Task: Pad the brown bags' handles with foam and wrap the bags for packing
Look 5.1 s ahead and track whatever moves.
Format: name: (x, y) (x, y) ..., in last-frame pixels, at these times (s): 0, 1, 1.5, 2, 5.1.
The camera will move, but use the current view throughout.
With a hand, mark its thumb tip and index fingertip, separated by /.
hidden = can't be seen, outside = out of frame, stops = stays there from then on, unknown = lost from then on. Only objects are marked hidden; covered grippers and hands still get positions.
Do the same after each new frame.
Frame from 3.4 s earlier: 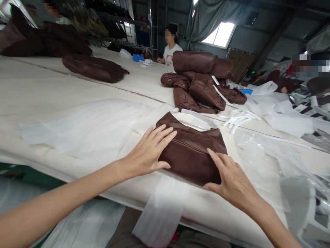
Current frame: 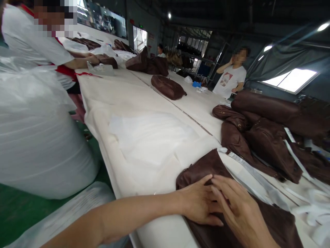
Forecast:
brown leather handbag: (235, 203) (247, 244) (246, 227) (261, 227) (239, 207)
white foam sheet: hidden (251, 181) (231, 209) (206, 243) outside
left hand: (223, 228)/(229, 211) (220, 247)/(228, 228) (212, 227)/(232, 233) (232, 223)/(235, 232) (209, 213)/(228, 224)
right hand: (219, 191)/(212, 181) (286, 178)/(276, 169) unknown

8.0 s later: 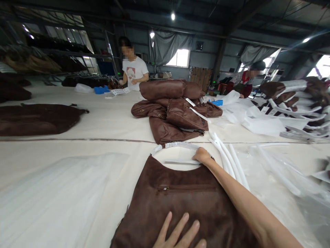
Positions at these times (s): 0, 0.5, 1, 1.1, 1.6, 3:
long white wrapping strip: hidden (183, 150) (187, 148) (186, 154) (193, 194) outside

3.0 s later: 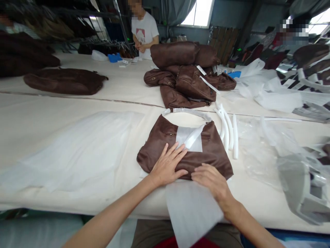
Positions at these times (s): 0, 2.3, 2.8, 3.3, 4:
long white wrapping strip: (192, 203) hidden hidden hidden (188, 151)
piece of clear tape: hidden hidden (328, 190) (320, 227) (191, 133)
right hand: (200, 183)/(191, 181) outside outside (321, 222)/(320, 238) (198, 137)/(200, 138)

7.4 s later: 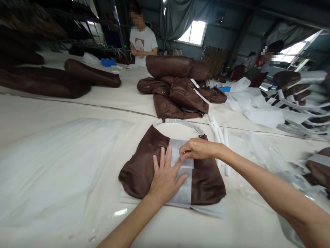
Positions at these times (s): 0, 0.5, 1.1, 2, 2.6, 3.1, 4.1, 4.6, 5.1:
white foam sheet: (178, 209) (178, 209) (178, 209) (178, 209) (178, 209) (178, 209) (178, 209) (178, 209) (165, 201)
piece of clear tape: (180, 158) (172, 151) (177, 157) (171, 148) (173, 153) (172, 149) hidden hidden hidden
left hand: (186, 175)/(183, 157) (185, 175)/(182, 160) (186, 175)/(183, 161) (186, 175)/(175, 161) (185, 174)/(175, 156) (186, 173)/(176, 159) (164, 170)/(163, 153) unknown
right hand: (184, 159)/(185, 163) (177, 154)/(177, 154) (180, 157)/(180, 158) (177, 151)/(177, 149) (178, 154)/(178, 155) (177, 153)/(173, 149) (192, 169)/(191, 153) (199, 196)/(198, 174) (222, 174)/(221, 173)

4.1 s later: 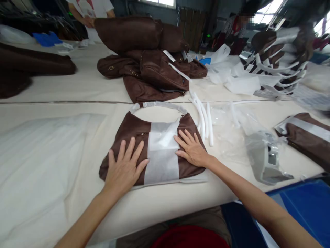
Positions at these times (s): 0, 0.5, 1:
white foam sheet: (186, 180) (186, 180) (155, 190)
right hand: (174, 151)/(172, 135) (183, 172)/(181, 153) (203, 148)/(203, 147)

